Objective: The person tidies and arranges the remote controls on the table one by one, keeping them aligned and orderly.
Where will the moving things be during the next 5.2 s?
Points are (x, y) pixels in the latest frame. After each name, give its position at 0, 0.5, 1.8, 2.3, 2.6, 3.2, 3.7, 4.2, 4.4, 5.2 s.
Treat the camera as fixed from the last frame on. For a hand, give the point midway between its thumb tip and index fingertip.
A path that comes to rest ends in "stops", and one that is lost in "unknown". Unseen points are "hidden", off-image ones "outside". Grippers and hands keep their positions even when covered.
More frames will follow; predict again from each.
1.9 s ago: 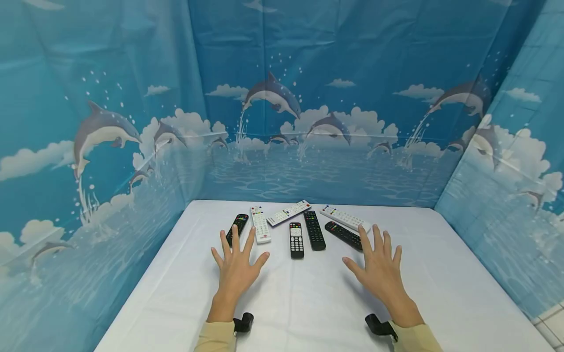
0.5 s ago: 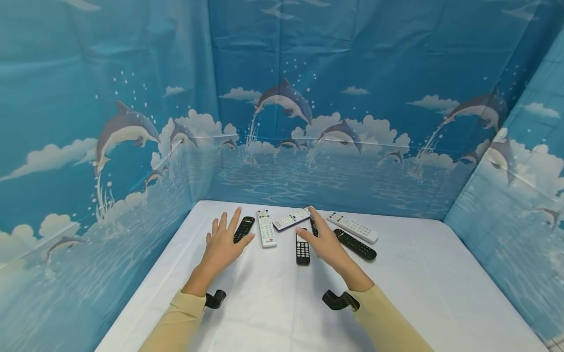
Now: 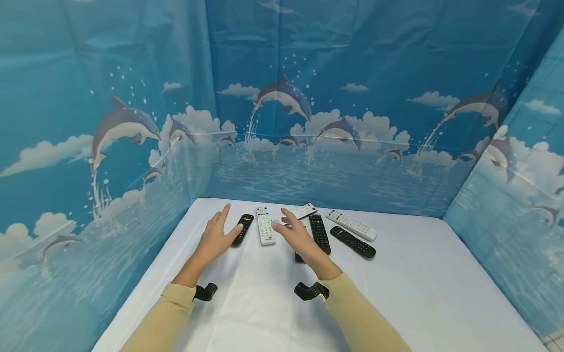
black remote with rounded ends: (242, 229) (242, 229) (239, 234) (239, 235) (237, 237) (226, 246) (217, 260) (217, 267) stops
left hand: (243, 214) (233, 215) (240, 231) (241, 234) (240, 234) (230, 243) (222, 248) (221, 253) (221, 257) (218, 257)
right hand: (285, 215) (272, 218) (255, 236) (255, 235) (253, 234) (243, 242) (234, 255) (233, 263) stops

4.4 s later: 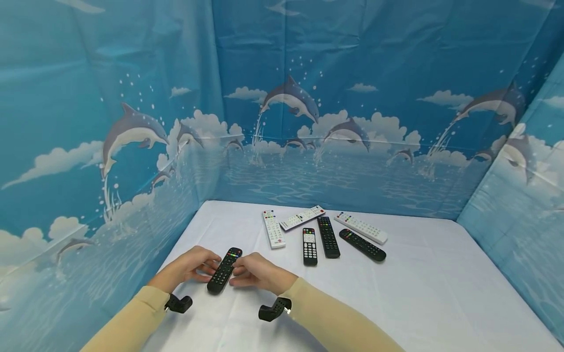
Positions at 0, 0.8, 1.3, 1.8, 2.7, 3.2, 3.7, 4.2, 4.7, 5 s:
left hand: (229, 259) (226, 260) (226, 244) (243, 224) (267, 221) (271, 228) (275, 233) stops
right hand: (242, 267) (239, 269) (246, 254) (265, 222) (292, 222) (291, 226) (291, 228) (289, 233) (286, 231) (286, 230)

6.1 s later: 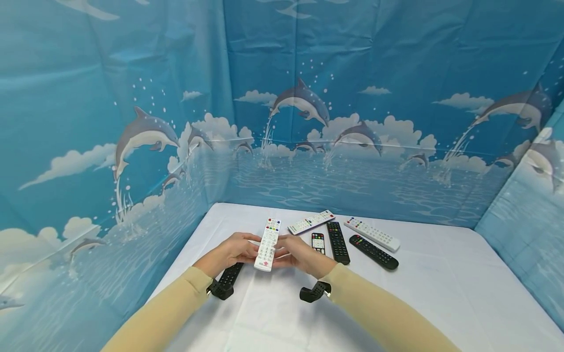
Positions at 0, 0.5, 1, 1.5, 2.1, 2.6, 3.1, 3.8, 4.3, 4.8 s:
white remote with red logo: (267, 244) (262, 252) (257, 262) (255, 270) (254, 274) (255, 277) (255, 278) stops
left hand: (269, 247) (264, 252) (258, 254) (257, 257) (256, 261) (257, 263) (258, 263) (257, 265) (257, 257) (274, 234)
right hand: (281, 244) (281, 251) (277, 259) (273, 266) (275, 271) (275, 273) (275, 276) (275, 278) (281, 270) (293, 243)

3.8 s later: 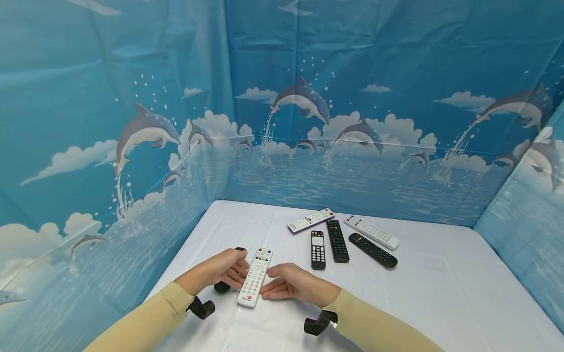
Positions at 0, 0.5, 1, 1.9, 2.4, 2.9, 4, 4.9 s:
left hand: (257, 262) (257, 254) (274, 232) (295, 197) (300, 202) (307, 204) (310, 222) (307, 223)
right hand: (275, 275) (281, 267) (293, 241) (328, 207) (333, 208) (330, 209) (324, 218) (323, 219)

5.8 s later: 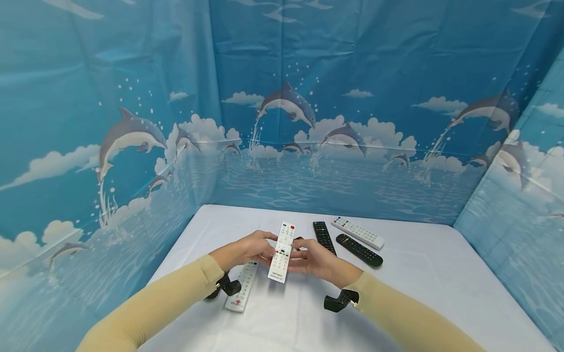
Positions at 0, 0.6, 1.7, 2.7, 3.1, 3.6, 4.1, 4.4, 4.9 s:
white remote with dark edges: (282, 252) (278, 277) (273, 281) (268, 280) (271, 290) stops
long black rectangular remote: (324, 238) (324, 238) (324, 238) (324, 238) (324, 238) (324, 238) (324, 238) (324, 238) (313, 232)
left hand: (285, 246) (283, 260) (277, 263) (274, 263) (276, 252) (297, 244) (302, 239) stops
right hand: (300, 243) (298, 267) (295, 275) (293, 275) (298, 266) (310, 247) (325, 232) (323, 234) (323, 239)

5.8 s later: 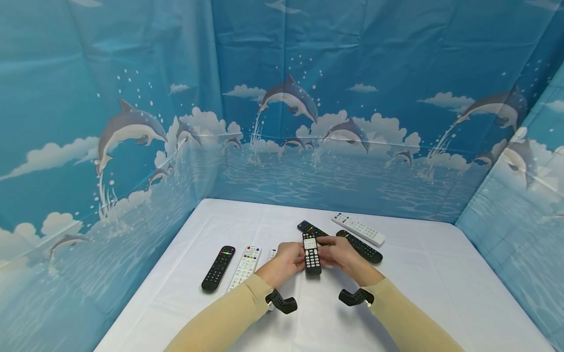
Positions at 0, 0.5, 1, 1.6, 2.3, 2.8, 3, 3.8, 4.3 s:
small black remote with white buttons: (311, 253) (311, 255) (304, 259) (297, 274) (295, 281) stops
left hand: (315, 250) (313, 249) (304, 251) (300, 262) stops
right hand: (326, 245) (327, 245) (322, 251) (317, 265) (319, 273) stops

